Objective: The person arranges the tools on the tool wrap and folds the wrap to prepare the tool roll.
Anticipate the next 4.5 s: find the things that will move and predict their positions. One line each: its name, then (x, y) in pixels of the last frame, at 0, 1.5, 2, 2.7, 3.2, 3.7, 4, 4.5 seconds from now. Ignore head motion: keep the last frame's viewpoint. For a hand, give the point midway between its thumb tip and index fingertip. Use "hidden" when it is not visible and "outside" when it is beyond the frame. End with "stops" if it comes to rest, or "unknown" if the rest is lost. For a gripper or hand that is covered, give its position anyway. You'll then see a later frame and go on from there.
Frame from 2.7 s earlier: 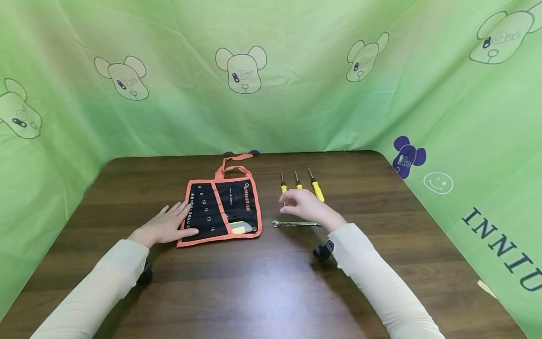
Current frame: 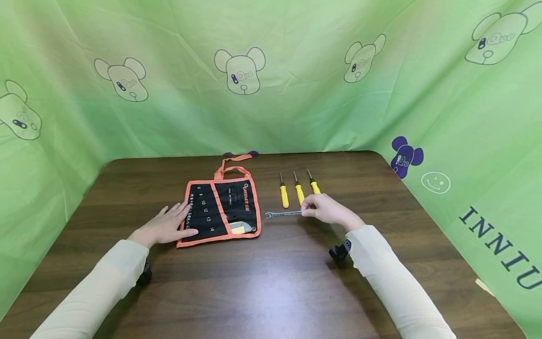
silver combination wrench: (290, 214) (247, 206) (245, 204) (239, 205) (231, 207) (227, 207) stops
right hand: (317, 214) (273, 205) (269, 201) (263, 201) (254, 206) (248, 206) (243, 208) (244, 209)

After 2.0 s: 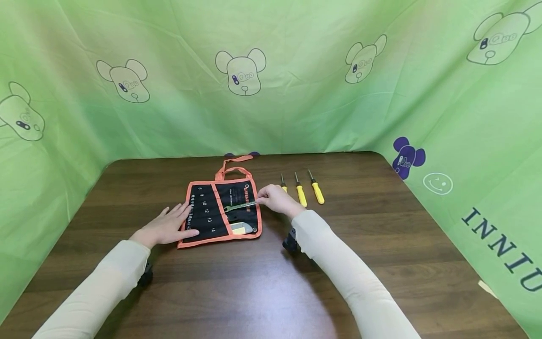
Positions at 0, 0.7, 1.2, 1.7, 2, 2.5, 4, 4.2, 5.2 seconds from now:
silver combination wrench: (246, 204) (239, 205) (231, 208) stops
right hand: (270, 202) (264, 202) (255, 207) (249, 207) (244, 208) (244, 210) (302, 172) (308, 173) (330, 189)

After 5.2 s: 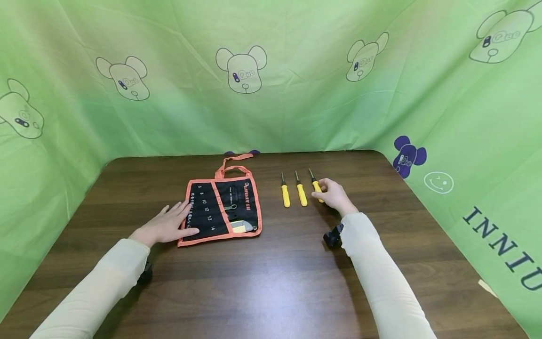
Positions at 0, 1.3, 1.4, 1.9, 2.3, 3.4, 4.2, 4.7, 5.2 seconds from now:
yellow-handled screwdriver: (317, 187) (312, 175) (309, 172) (285, 168) (266, 172) (248, 196) (238, 198) (233, 198) (231, 198)
right hand: (330, 188) (329, 179) (326, 177) (306, 169) (289, 172) (270, 192) (263, 193) (259, 194) (257, 194)

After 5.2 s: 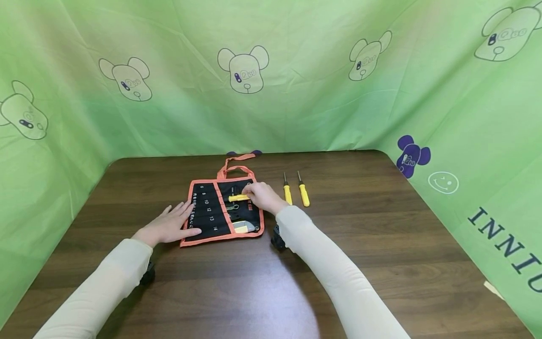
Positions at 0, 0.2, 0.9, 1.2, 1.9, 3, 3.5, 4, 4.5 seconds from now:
right hand: (259, 195) (259, 194) (256, 195) (252, 196) (256, 189) (305, 172) (314, 183) (316, 191) (317, 192)

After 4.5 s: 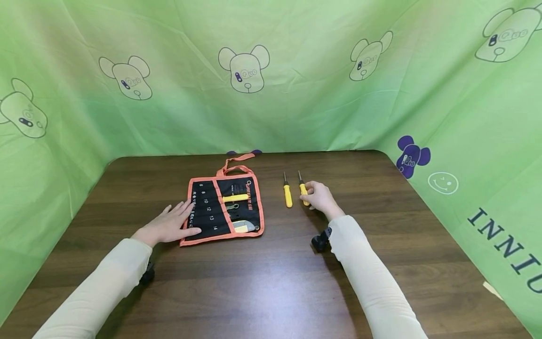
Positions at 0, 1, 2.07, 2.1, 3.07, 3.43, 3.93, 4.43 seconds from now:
yellow-handled screwdriver: (303, 190) (292, 172) (262, 172) (261, 172) (246, 187) (246, 189) (244, 189) (239, 188)
right hand: (317, 192) (309, 177) (282, 174) (281, 174) (268, 188) (268, 189) (268, 186) (264, 186)

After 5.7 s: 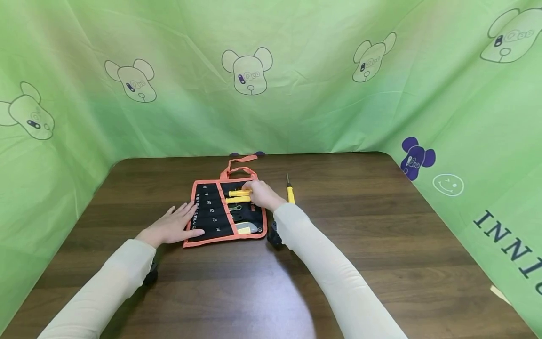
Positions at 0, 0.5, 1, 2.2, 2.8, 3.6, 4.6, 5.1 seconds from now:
yellow-handled screwdriver: (290, 193) (290, 193) (290, 193) (290, 193) (290, 193) (287, 194) (288, 189) (282, 180)
right hand: (260, 192) (257, 190) (256, 187) (291, 177) (303, 186) (302, 192) (306, 191) (301, 185)

